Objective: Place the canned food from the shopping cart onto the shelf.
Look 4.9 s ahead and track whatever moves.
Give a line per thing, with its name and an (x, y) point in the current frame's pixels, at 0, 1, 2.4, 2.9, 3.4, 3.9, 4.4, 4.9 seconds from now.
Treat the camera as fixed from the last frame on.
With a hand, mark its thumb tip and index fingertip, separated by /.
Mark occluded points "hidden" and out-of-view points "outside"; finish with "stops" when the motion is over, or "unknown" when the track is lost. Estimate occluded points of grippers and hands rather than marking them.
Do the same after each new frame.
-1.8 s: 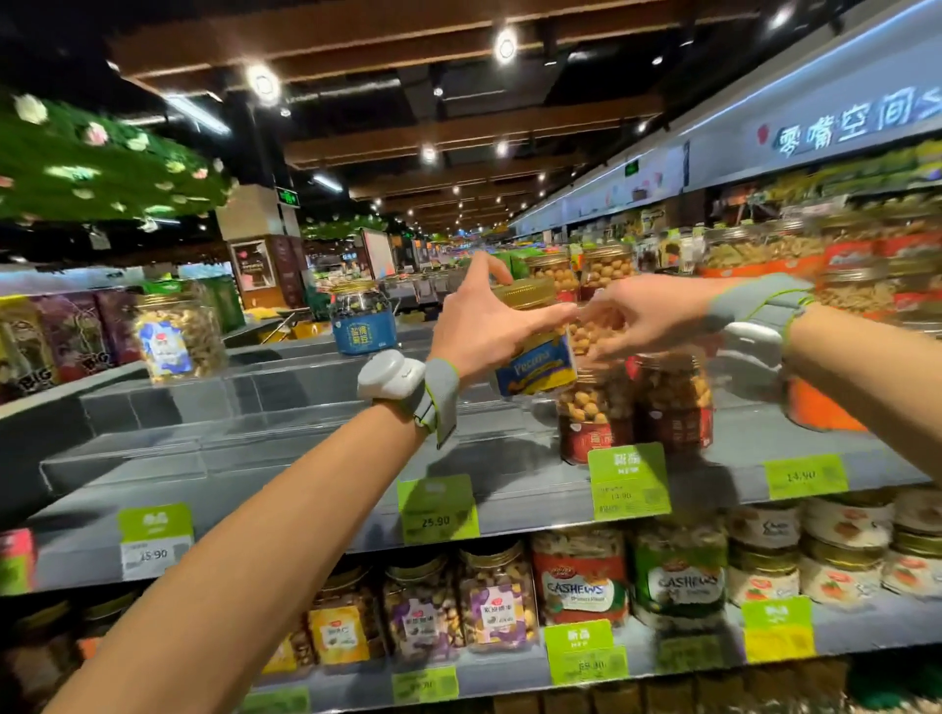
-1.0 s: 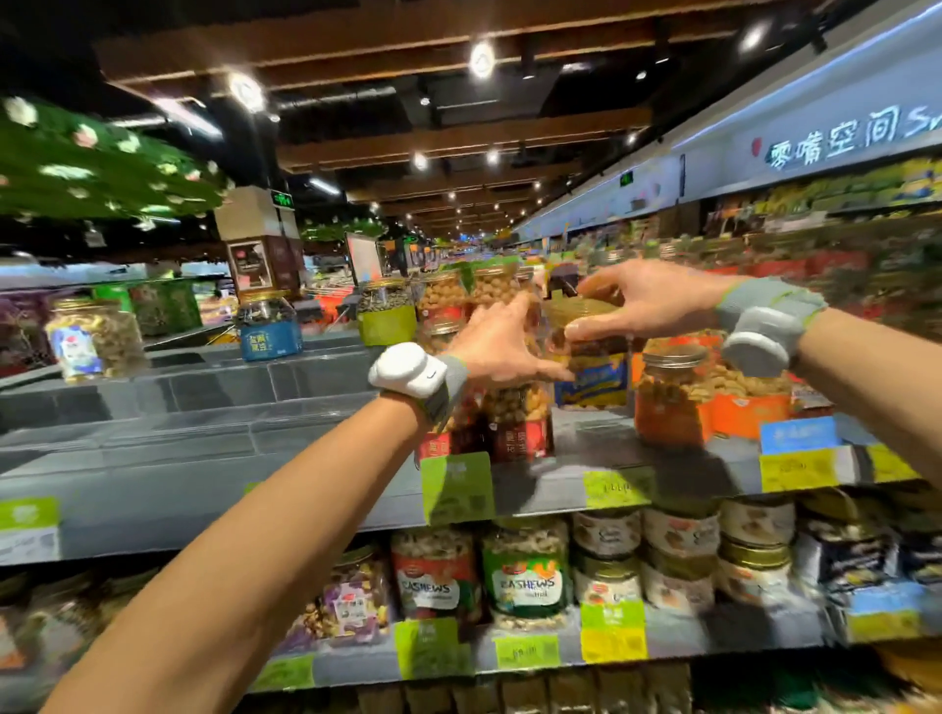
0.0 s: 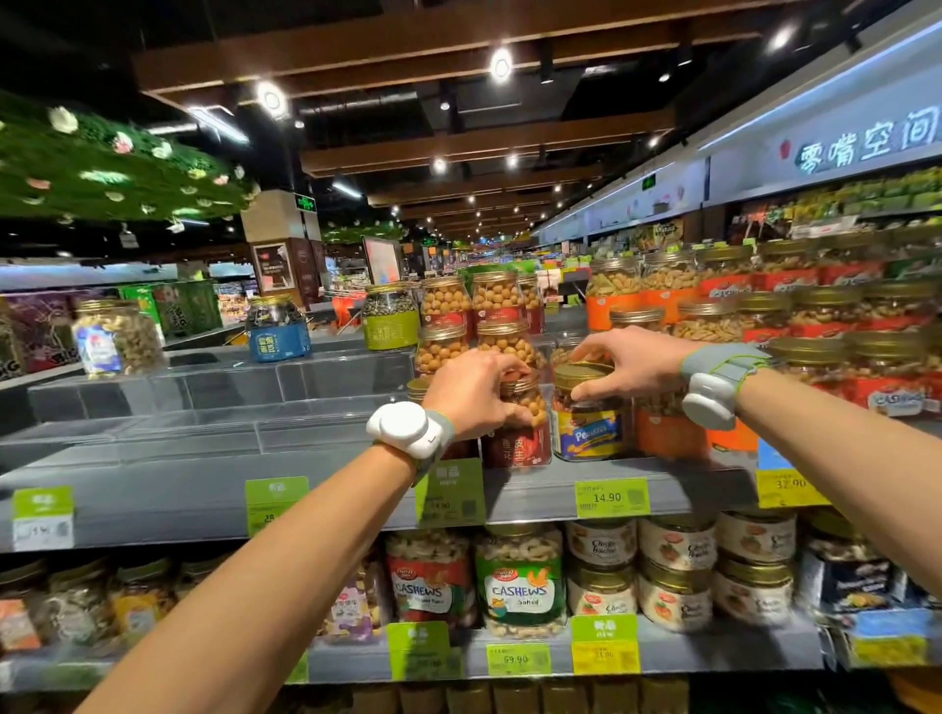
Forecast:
left hand: (538, 414)/(525, 362) (463, 405)/(438, 377) (666, 442)/(666, 430) outside outside outside outside outside
right hand: (567, 394)/(571, 356) (573, 395)/(576, 349) (688, 429)/(675, 407) outside unknown

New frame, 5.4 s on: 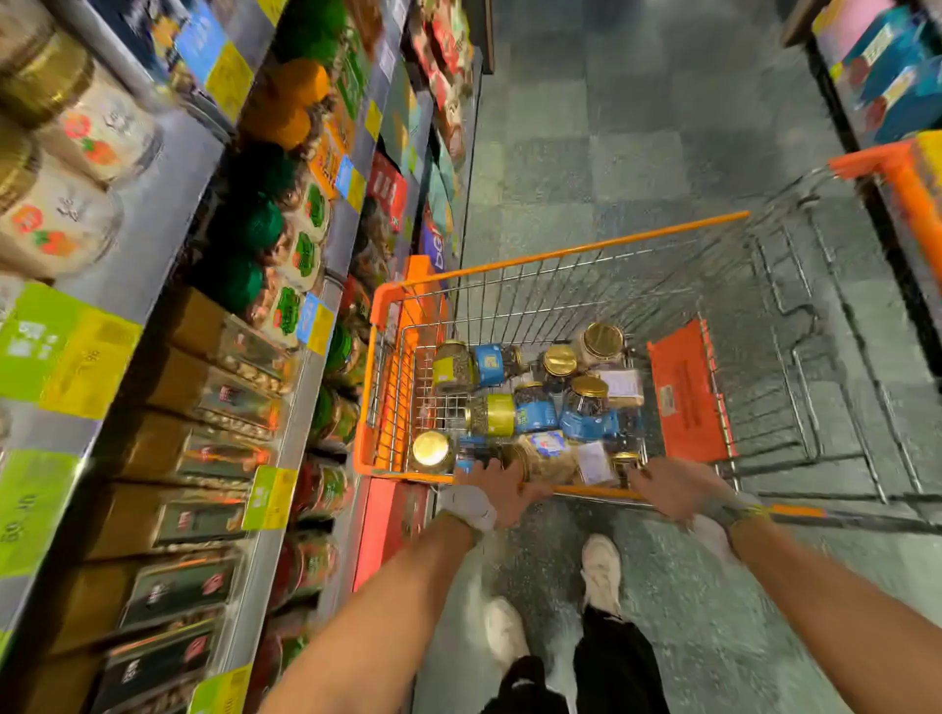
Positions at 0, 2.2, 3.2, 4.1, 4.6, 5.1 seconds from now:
orange-trimmed wire shopping cart: (603, 375) (568, 377) hidden hidden hidden hidden
green-label seed jar with gold lid: (492, 414) (504, 332) hidden hidden hidden hidden
green-label seed jar with gold lid: (433, 450) (441, 393) hidden hidden hidden hidden
left hand: (539, 483)/(510, 467) (440, 374)/(412, 348) unknown
right hand: (630, 465)/(648, 491) (468, 314)/(475, 300) unknown

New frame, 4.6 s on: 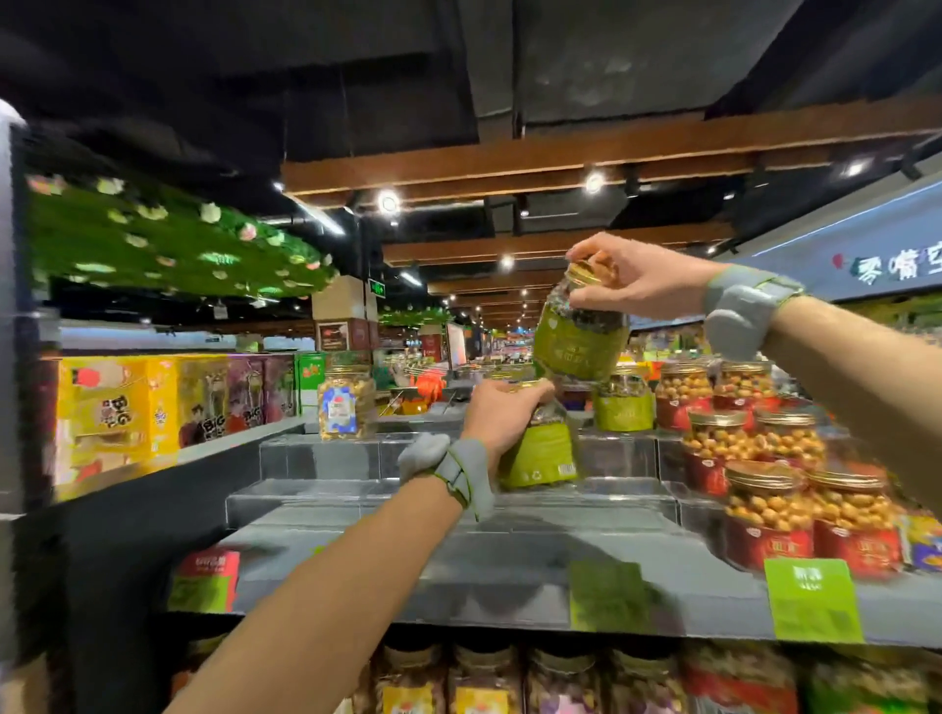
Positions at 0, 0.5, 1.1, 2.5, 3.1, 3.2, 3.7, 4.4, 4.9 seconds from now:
green-label seed jar with gold lid: (580, 327) (566, 394) (562, 402) (569, 400) stops
green-label seed jar with gold lid: (536, 439) (530, 430) (526, 428) (533, 412) (542, 386) (538, 388) (572, 397) (637, 456) (637, 455)
left hand: (559, 379)/(538, 399) (553, 372)/(520, 392) (545, 377)/(515, 385) (488, 337)/(494, 360) (537, 441)/(528, 393) (533, 426)/(529, 395) (557, 445)/(541, 391) (648, 469)/(607, 446) (646, 482)/(610, 452)
right hand: (565, 300)/(565, 267) (547, 381)/(541, 356) (540, 378)/(535, 363) (502, 370)/(500, 375) (532, 336)/(528, 342) (531, 340)/(520, 344) (557, 357)/(546, 358) (612, 433)/(605, 409) (613, 432)/(604, 406)

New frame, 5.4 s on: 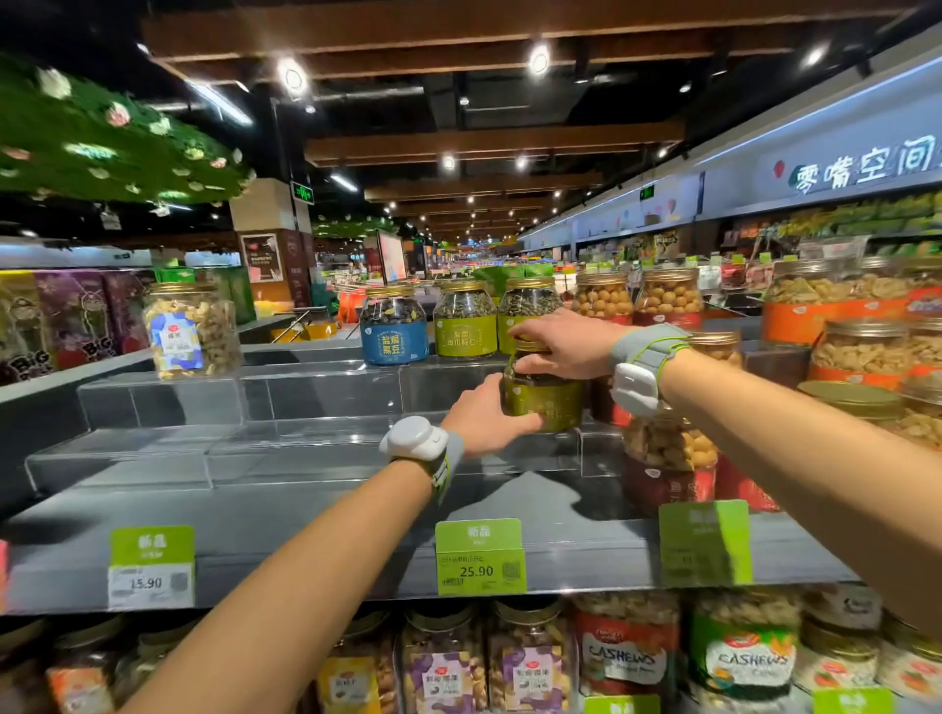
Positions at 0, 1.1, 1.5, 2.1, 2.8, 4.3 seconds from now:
left hand: (544, 418)/(511, 383) outside unknown

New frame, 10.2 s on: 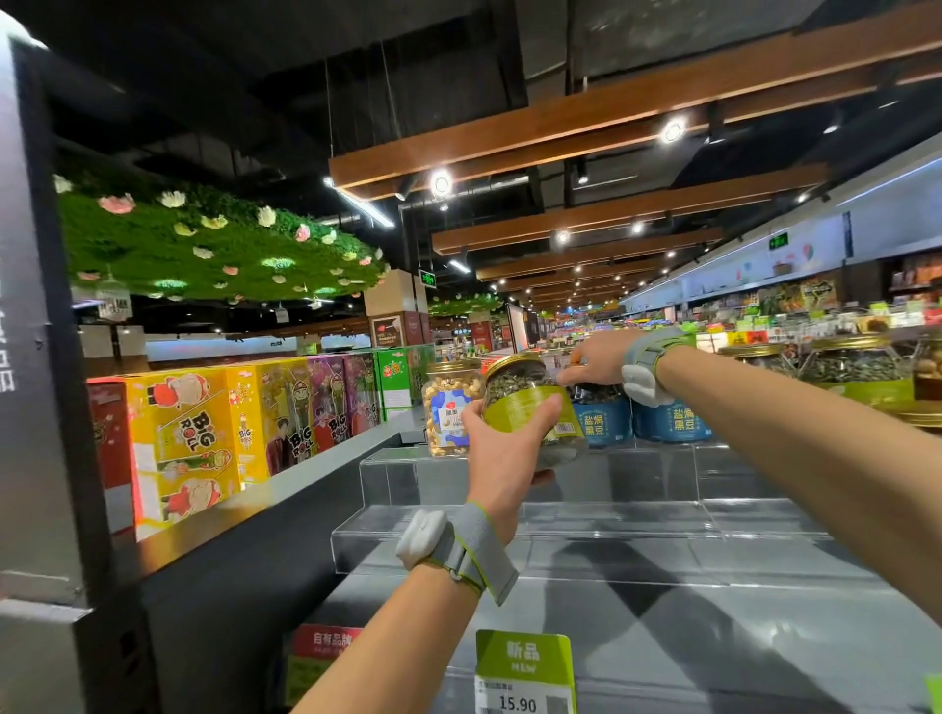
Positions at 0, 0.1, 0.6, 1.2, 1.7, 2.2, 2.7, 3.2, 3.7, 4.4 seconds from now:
green-label seed jar with gold lid: (938, 482) (938, 482) (938, 482) (938, 482) (938, 482) (938, 482) outside outside outside hidden
green-label seed jar with gold lid: (530, 409) (534, 404) (596, 406) (715, 430) (825, 445) (838, 481) (828, 471) (827, 470) (842, 446) hidden
left hand: (562, 395)/(494, 392) (565, 400)/(503, 391) (656, 411)/(554, 367) (797, 484)/(653, 423) (861, 511)/(728, 424) (863, 524)/(746, 444) (862, 522)/(758, 465) (864, 519)/(749, 462) outside unknown
right hand: (552, 380)/(588, 375) (548, 361)/(574, 354) (535, 356)/(580, 377) (643, 361)/(657, 355) (774, 423)/(761, 376) (790, 423)/(768, 393) (895, 442)/(865, 394) (900, 437)/(865, 389) outside unknown

